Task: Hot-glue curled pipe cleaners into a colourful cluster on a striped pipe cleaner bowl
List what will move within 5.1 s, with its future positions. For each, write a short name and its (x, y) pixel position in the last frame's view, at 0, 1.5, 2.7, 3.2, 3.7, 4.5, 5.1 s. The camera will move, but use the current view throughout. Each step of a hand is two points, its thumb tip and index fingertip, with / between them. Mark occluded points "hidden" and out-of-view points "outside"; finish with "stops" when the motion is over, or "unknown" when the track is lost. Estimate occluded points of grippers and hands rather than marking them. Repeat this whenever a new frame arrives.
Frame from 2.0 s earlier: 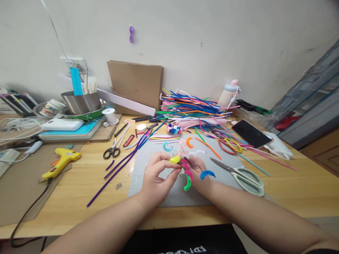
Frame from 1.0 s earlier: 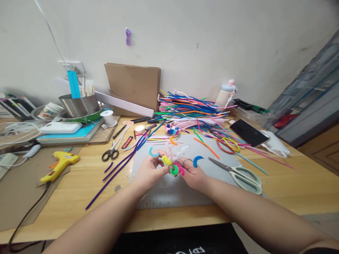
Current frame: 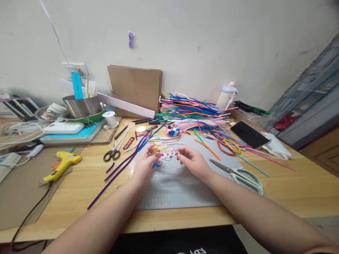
bunch of colourful curled pipe cleaners: (163, 154) (172, 167) (88, 215) (84, 202) (81, 192) (174, 154) (163, 142)
yellow hot glue gun: (64, 163) (64, 163) (64, 163) (62, 160) (162, 124) (208, 138) (207, 153)
left hand: (159, 158)/(157, 146) (172, 162)/(169, 161) (69, 206)/(73, 208) unknown
right hand: (177, 156)/(176, 154) (174, 160)/(174, 162) (115, 172)/(103, 167) (26, 189)/(39, 186) (166, 151)/(170, 136) (207, 147)/(201, 145) (199, 159)/(194, 158)

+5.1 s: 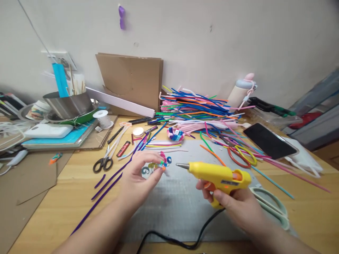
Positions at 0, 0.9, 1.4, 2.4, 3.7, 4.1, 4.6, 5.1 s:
bunch of colourful curled pipe cleaners: (160, 163) (165, 168) (165, 169) (165, 168) (164, 170) (164, 169) (163, 167) (148, 158)
yellow hot glue gun: (220, 177) (214, 182) (214, 182) (216, 182) (216, 187) (215, 187) (219, 183) (203, 178)
left hand: (162, 168)/(161, 164) (166, 174)/(171, 169) (167, 172)/(170, 171) (167, 172)/(170, 172) (165, 171)/(168, 171) (164, 169)/(168, 172) (165, 168)/(169, 170) (150, 159)/(150, 159)
right hand: (211, 190)/(203, 184) (207, 193)/(205, 185) (205, 190)/(207, 190) (206, 190)/(207, 190) (206, 193)/(206, 198) (204, 192)/(205, 197) (208, 190)/(205, 187) (199, 181)/(198, 194)

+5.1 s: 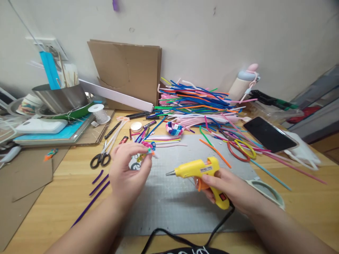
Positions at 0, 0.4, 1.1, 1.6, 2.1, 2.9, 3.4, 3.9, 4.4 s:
bunch of colourful curled pipe cleaners: (146, 153) (138, 151) (144, 158) (158, 177) (165, 209) (172, 205) (135, 194) (116, 230) outside
yellow hot glue gun: (203, 172) (186, 197) stops
striped pipe cleaner bowl: (174, 129) (174, 129) (170, 127) (185, 153) (174, 164) (169, 165) (152, 242) outside outside
left hand: (148, 155)/(148, 154) (142, 150)/(140, 149) (149, 156)/(149, 156) (165, 175)/(166, 178) (175, 187)/(170, 182) (175, 179)/(171, 180) (130, 165)/(127, 169) (118, 202)/(116, 200) (162, 214)/(158, 211)
right hand: (198, 175)/(197, 188) (194, 163)/(203, 177) (175, 124)/(172, 128) (197, 144)/(187, 143) (197, 149)/(187, 139) (191, 147)/(178, 146) (163, 194)/(161, 202) (203, 193)/(205, 193) (200, 206)/(195, 206)

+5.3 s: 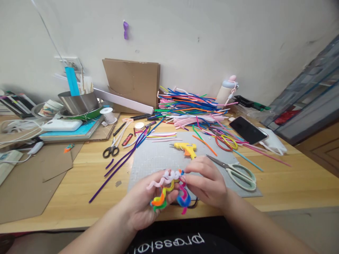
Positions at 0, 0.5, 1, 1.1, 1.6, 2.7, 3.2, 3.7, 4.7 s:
bunch of colourful curled pipe cleaners: (169, 188) (169, 191) (189, 150) (188, 150) (177, 165) (165, 173) (166, 174) (167, 175) (168, 176)
striped pipe cleaner bowl: (183, 197) (173, 189) (166, 183) (166, 184) (169, 187) (171, 191) stops
left hand: (172, 172)/(175, 173) (171, 173)/(174, 174) (164, 188)/(154, 167) (169, 196)/(155, 168) (176, 205)/(164, 172) (165, 179)/(166, 179) (165, 180)/(166, 179) (167, 180)/(167, 181) (168, 181)/(168, 182)
right hand: (187, 181)/(180, 182) (186, 181)/(181, 185) (186, 162)/(188, 160) (185, 162)/(186, 159) (176, 175)/(178, 171) (173, 182)/(172, 181) (176, 179)/(175, 180) stops

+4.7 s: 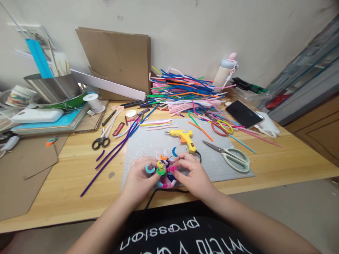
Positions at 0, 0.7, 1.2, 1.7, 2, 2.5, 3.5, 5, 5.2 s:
bunch of colourful curled pipe cleaners: (163, 165) (163, 166) (164, 167) (164, 167) (164, 167) (165, 167) (168, 174) stops
left hand: (163, 170)/(163, 171) (163, 171)/(163, 173) (163, 170)/(163, 172) (163, 170)/(163, 172) (162, 171)/(163, 172) (152, 172)/(153, 160) (170, 191)/(164, 163) (167, 189)/(163, 163) (167, 189)/(163, 163)
right hand: (171, 169)/(171, 170) (174, 169)/(173, 171) (176, 185)/(171, 178) (170, 189)/(166, 170) (169, 189)/(166, 172) (170, 189)/(165, 173) (176, 191)/(167, 178) (178, 191)/(169, 179) (178, 190)/(169, 179)

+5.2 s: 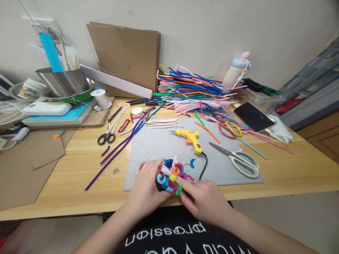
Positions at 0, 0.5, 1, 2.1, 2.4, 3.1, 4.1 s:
left hand: (171, 189)/(168, 162) (170, 187)/(168, 162) (170, 187)/(168, 162) (170, 187)/(168, 163) (174, 194)/(167, 160) (167, 177)/(167, 164) (160, 178)/(167, 178)
right hand: (183, 191)/(174, 179) (182, 191)/(173, 178) (183, 191)/(173, 178) (183, 190)/(173, 178) (182, 190)/(173, 177) (182, 191)/(171, 175) (192, 185)/(184, 178)

